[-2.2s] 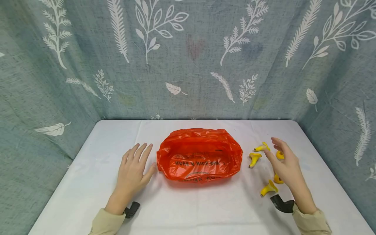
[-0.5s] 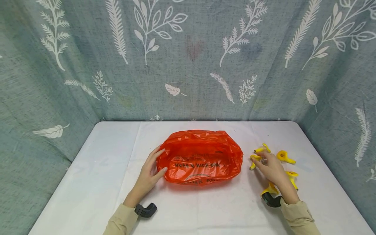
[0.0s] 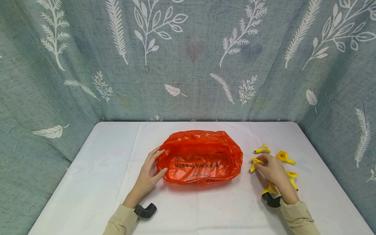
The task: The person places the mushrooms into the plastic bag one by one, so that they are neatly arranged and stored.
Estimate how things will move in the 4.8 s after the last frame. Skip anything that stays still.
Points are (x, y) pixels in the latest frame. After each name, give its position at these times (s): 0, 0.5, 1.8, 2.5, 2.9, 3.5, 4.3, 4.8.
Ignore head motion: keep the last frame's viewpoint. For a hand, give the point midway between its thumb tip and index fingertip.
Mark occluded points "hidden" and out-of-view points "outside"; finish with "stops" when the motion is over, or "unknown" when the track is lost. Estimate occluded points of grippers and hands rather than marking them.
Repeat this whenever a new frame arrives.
yellow mushroom: (255, 163) (254, 165) (253, 155) (242, 152) (230, 152) (213, 158) (199, 161) (196, 157)
right hand: (248, 161) (248, 163) (244, 151) (235, 148) (224, 148) (204, 155) (191, 157) (187, 153)

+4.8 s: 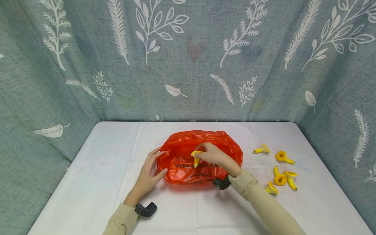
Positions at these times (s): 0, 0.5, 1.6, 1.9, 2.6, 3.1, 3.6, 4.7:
yellow mushroom: (196, 157) (192, 153) (186, 148) stops
right hand: (187, 153) (184, 153) (181, 148) (187, 142) (181, 149) (178, 150) (180, 154) (191, 149)

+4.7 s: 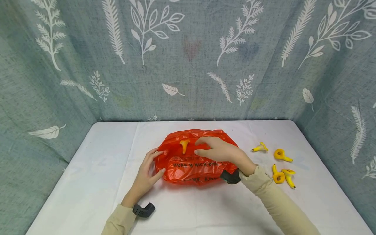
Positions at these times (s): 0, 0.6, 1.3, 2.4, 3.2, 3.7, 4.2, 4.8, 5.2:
right hand: (188, 148) (208, 139) (246, 128) (256, 138) (253, 146) (253, 148) (253, 149) (251, 147) (249, 143)

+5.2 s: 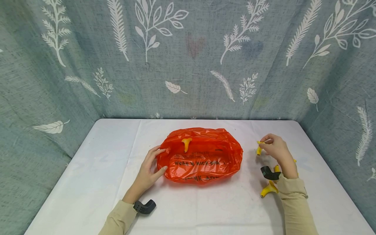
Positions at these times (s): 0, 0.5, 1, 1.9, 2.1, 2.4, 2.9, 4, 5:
yellow mushroom: (260, 148) (259, 145) (255, 144) (239, 150) (235, 152) (230, 155) (219, 160) (203, 151) (195, 141)
right hand: (252, 143) (251, 141) (248, 141) (234, 145) (229, 147) (223, 150) (213, 155) (196, 146) (191, 136)

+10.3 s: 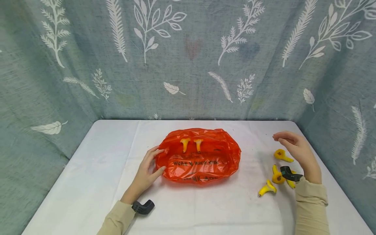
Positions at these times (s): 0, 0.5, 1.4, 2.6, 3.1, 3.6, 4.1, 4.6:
yellow mushroom: (282, 155) (282, 155) (281, 155) (283, 151) (283, 146) (276, 147) (269, 148) (263, 149)
right hand: (268, 137) (278, 147) (271, 153) (273, 149) (272, 143) (266, 144) (260, 145) (254, 147)

